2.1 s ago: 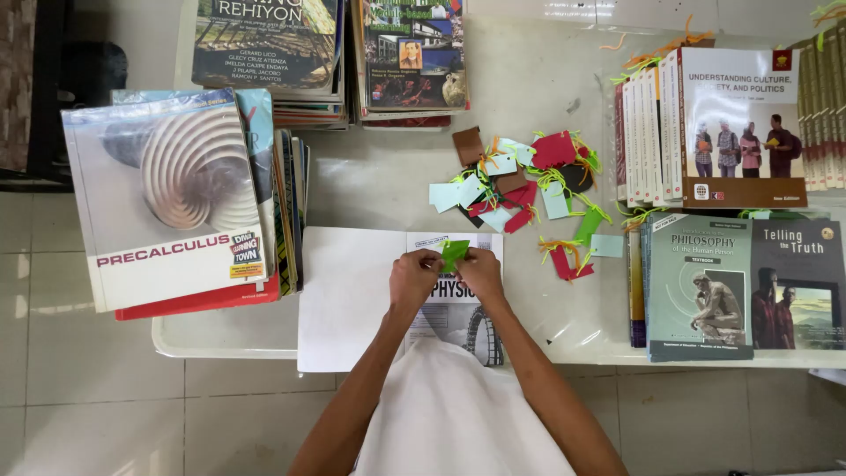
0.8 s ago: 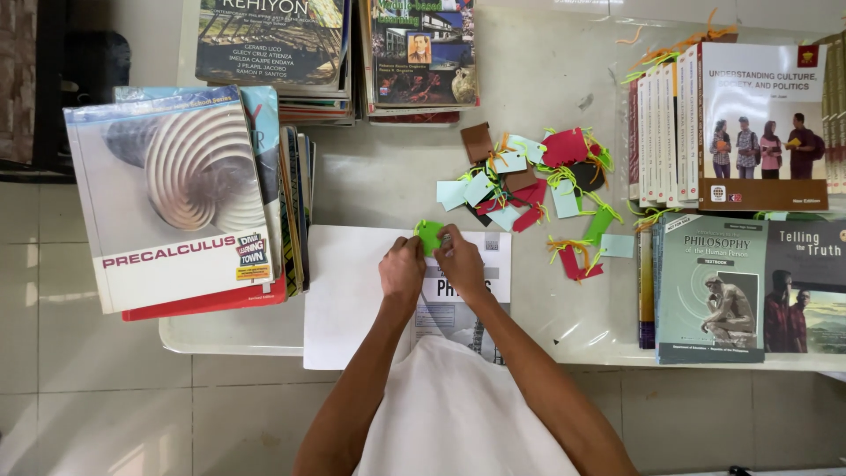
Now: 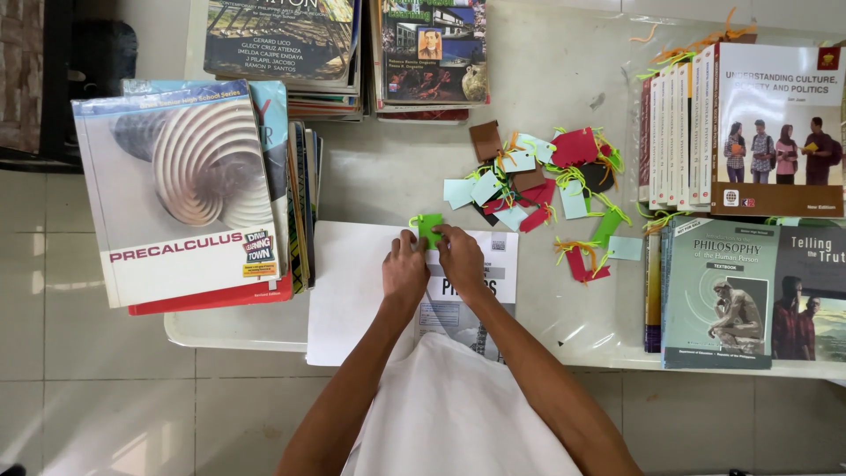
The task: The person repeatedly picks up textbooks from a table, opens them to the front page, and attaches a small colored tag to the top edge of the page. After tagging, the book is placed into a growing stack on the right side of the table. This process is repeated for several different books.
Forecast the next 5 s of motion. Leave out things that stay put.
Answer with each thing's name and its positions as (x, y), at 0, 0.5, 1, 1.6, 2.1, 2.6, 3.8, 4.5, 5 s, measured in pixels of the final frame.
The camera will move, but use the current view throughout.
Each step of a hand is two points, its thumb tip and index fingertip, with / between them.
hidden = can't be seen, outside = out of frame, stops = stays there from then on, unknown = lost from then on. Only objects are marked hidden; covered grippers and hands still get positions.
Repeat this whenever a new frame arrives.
blue Physics laboratory manual: (412, 294) (412, 294) (412, 294) (412, 294) (415, 291) (470, 305) (466, 301) (529, 291) (722, 213)
green paper tag with yarn: (430, 230) (433, 230) (434, 232) (435, 231) (432, 234) (432, 234) (423, 226) (487, 211) (678, 113)
left hand: (418, 263)/(423, 239) (420, 249)/(420, 233) (418, 228)/(417, 204) (423, 276)/(422, 241) (352, 330)/(348, 314) (416, 355)/(395, 322) (453, 318)/(435, 294) (515, 317)/(501, 291) (715, 215)/(684, 194)
right hand: (438, 241)/(435, 229) (442, 242)/(436, 224) (442, 244)/(436, 225) (433, 250)/(434, 226) (452, 257)/(462, 232) (521, 290)/(531, 276) (515, 309)/(520, 301) (574, 314)/(568, 303) (807, 236)/(796, 229)

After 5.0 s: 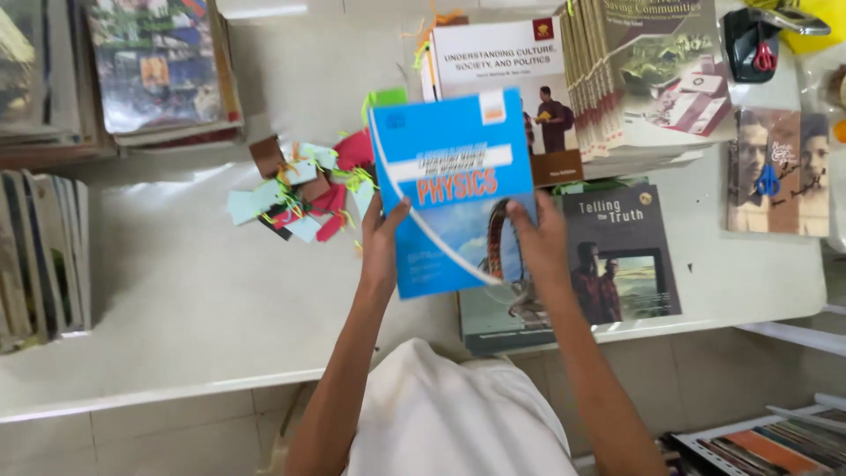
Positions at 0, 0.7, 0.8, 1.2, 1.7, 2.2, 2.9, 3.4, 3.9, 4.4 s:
blue Physics laboratory manual: (453, 193) (500, 107) (500, 101) (496, 104) (507, 92) stops
green paper tag with yarn: (387, 99) (442, 29) (440, 21) (438, 19) (449, 1) stops
Philippine History book with photo collage cover: (157, 59) (157, 59) (157, 59) (157, 59) (157, 59) (157, 59) (157, 59) (122, 30) (194, 174) (229, 325)
left hand: (404, 201)/(396, 183) (454, 131)/(430, 102) (455, 122)/(432, 94) (452, 120)/(426, 91) (412, 232)/(405, 202) (118, 161)/(119, 143) (70, 128)/(64, 113) (88, 112)/(96, 124) (155, 254)/(157, 240) (195, 384)/(180, 393)
right hand: (509, 206)/(510, 199) (489, 160)/(497, 121) (487, 151)/(493, 112) (481, 147)/(487, 108) (364, 161)/(399, 119) (209, 168)/(225, 159) (192, 107)/(203, 106) (162, 89)/(186, 124) (241, 240)/(246, 243) (276, 379)/(289, 396)

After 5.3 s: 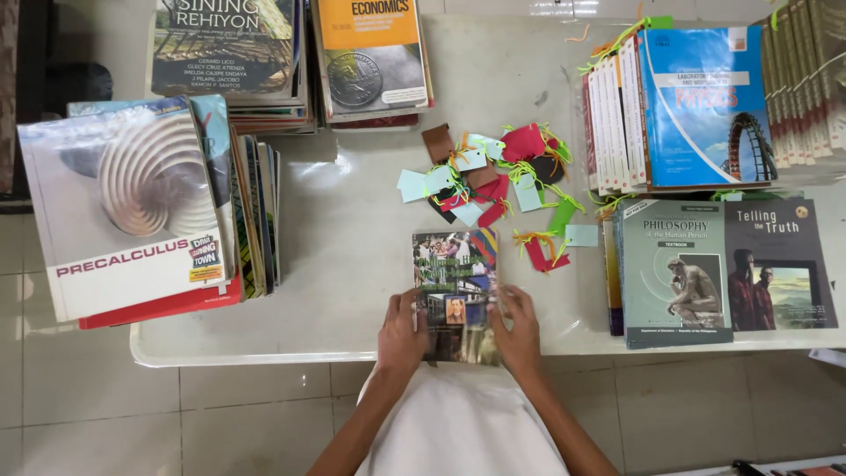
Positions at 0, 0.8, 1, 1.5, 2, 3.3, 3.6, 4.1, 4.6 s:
Philippine History book with photo collage cover: (457, 297) (416, 293) (415, 292) (416, 296) (415, 289) stops
light blue paper tag with yarn: (438, 180) (438, 180) (438, 180) (442, 181) (457, 191) (443, 228) (447, 235) (439, 240) (426, 244)
left hand: (422, 314)/(418, 292) (393, 297)/(381, 265) (393, 296)/(381, 264) (406, 265)/(399, 252) (444, 218)/(446, 214) (435, 237)/(410, 211) (438, 242)/(419, 214) (432, 247)/(409, 228) (412, 248)/(409, 248)
right hand: (493, 309)/(500, 291) (453, 302)/(448, 273) (447, 266)/(452, 233) (436, 182)/(434, 171) (460, 184)/(468, 179) (446, 233)/(446, 233) (453, 232)/(450, 235) (445, 247)/(445, 242) (431, 247)/(429, 232)

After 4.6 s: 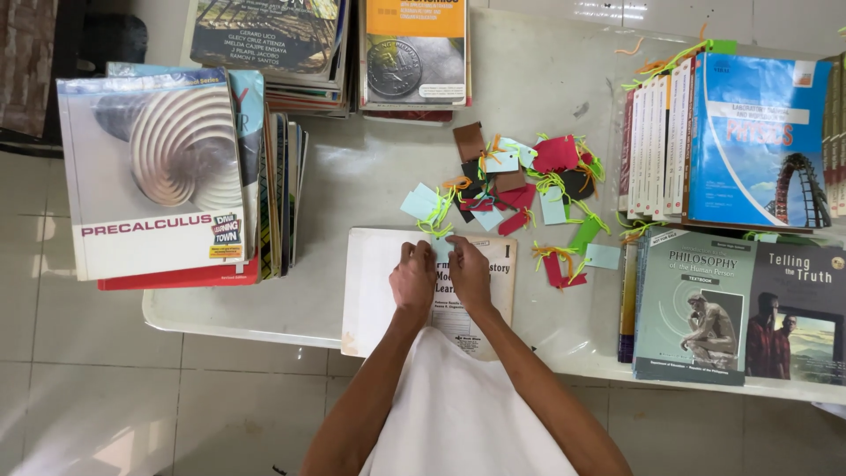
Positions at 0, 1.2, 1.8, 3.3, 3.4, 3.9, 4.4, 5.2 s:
blue Physics laboratory manual: (759, 140) (759, 140) (759, 140) (759, 140) (759, 140) (759, 140) (759, 140) (719, 129)
Philippine History book with photo collage cover: (430, 294) (433, 293) (455, 301) (500, 304) (517, 305) (689, 205) (765, 146) (767, 139)
light blue paper tag with yarn: (443, 247) (444, 235) (443, 236) hidden hidden (700, 114) (805, 63) (806, 60)
left hand: (430, 254)/(428, 253) (372, 291)/(344, 271) (416, 287)/(407, 262) (489, 327)/(489, 292) (506, 328)/(508, 290) (717, 228)/(688, 186) (738, 160)/(708, 134) (745, 179)/(714, 140)
right hand: (450, 254)/(449, 240) (435, 253)/(435, 241) (444, 250)/(457, 210) (531, 307)/(537, 305) (556, 311)/(562, 307) (757, 221)/(748, 215) (775, 183)/(798, 150) (776, 169)/(795, 137)

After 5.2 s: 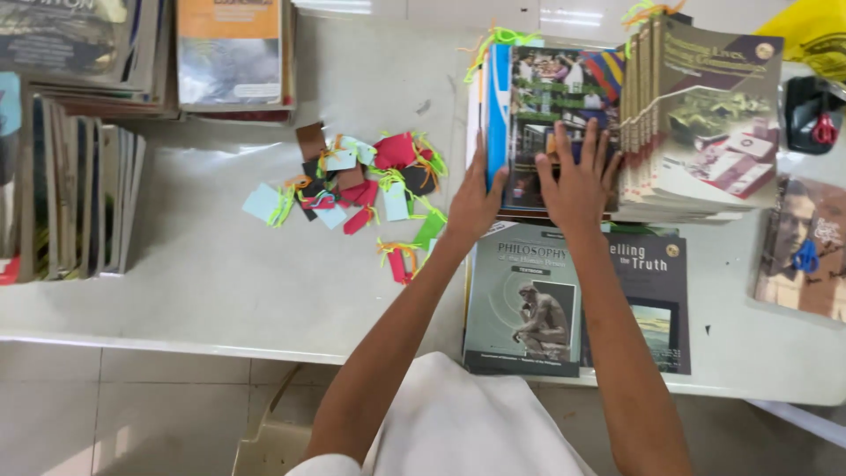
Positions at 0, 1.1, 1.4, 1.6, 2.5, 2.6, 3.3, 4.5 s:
blue Physics laboratory manual: (502, 119) (484, 115) stops
light blue paper tag with yarn: (531, 44) hidden hidden hidden (495, 28) stops
orange and gray Economics book: (231, 46) (212, 27) (213, 35) (229, 62) (274, 306) (272, 305) (248, 306) (195, 300)
left hand: (505, 169)/(476, 130) (132, 96)/(133, 80) (145, 80)/(130, 75) (174, 123)/(159, 109) (207, 336)/(211, 331) (212, 314)/(215, 301) (185, 305)/(192, 293) (158, 313)/(183, 307)
right hand: (541, 157)/(557, 124) (222, 80)/(246, 56) (233, 95)/(263, 84) (246, 120)/(270, 97) (313, 337)/(333, 317) (314, 316)/(332, 295) (276, 320)/(298, 291) (217, 220)/(244, 213)

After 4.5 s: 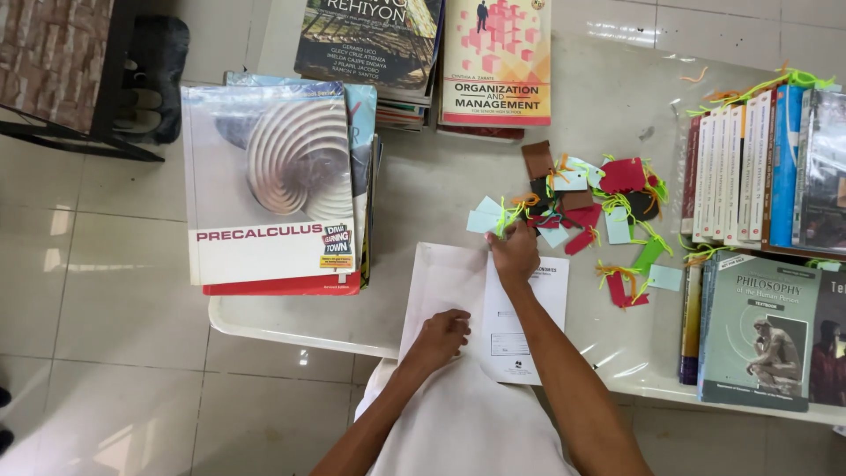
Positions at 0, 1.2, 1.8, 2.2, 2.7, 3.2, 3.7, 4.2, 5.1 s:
orange and gray Economics book: (484, 315) (489, 317) (489, 317) (489, 317) (512, 319) (515, 319) (521, 317) (518, 320) (606, 330)
light blue paper tag with yarn: (489, 214) (501, 260) (495, 263) (496, 265) (495, 266) (496, 251) (497, 250) (493, 252) (589, 260)
left hand: (461, 325)/(467, 320) (506, 271)/(496, 267) (503, 288)/(492, 267) (502, 296)/(498, 277) (491, 325)/(462, 294) (541, 358)/(540, 334) (508, 331)/(475, 309) (499, 324)/(488, 305) (610, 355)/(601, 317)
right hand: (484, 237)/(509, 232) (514, 258)/(517, 256) (500, 258)/(506, 254) (502, 261)/(510, 257) (508, 269)/(519, 266) (586, 302)/(582, 310) (558, 312)/(571, 319) (558, 312)/(574, 320) (656, 336)/(635, 335)

